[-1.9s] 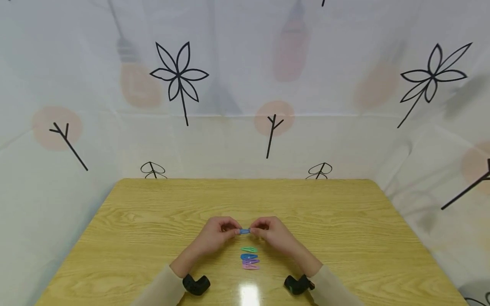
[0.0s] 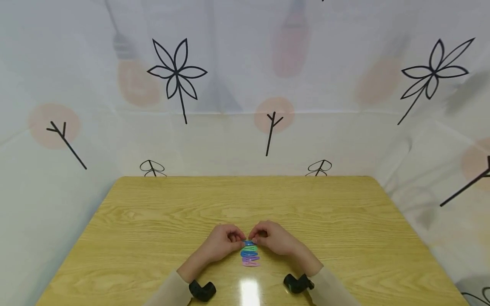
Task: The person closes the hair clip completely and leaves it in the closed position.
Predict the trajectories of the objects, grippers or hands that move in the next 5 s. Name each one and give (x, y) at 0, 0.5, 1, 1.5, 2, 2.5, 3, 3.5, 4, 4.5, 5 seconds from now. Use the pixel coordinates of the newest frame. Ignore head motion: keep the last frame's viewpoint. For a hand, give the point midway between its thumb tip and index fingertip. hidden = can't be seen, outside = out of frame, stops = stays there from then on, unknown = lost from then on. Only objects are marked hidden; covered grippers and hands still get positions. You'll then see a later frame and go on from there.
left hand: (252, 243) (252, 242) (243, 233) (221, 220) (224, 225) (225, 229) (226, 231) (226, 232) (227, 229) (232, 230) (234, 226)
right hand: (258, 239) (257, 237) (254, 225) (244, 223) (235, 229) (236, 230) (236, 231) (235, 231) (235, 230) (235, 228) (238, 221)

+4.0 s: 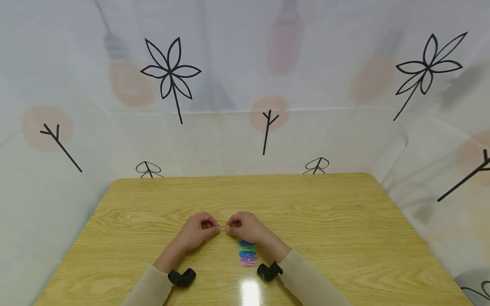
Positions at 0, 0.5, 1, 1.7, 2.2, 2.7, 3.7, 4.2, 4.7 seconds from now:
yellow snap hair clip: (223, 228) (223, 226) (226, 222) (228, 218) (231, 219) (234, 217) (244, 222) (246, 230) (246, 235)
left hand: (225, 229) (230, 230) (231, 226) (233, 223) (236, 223) (237, 222) (246, 226) (247, 233) (250, 236)
right hand: (233, 230) (233, 228) (235, 221) (238, 218) (242, 220) (245, 218) (254, 222) (257, 229) (258, 233)

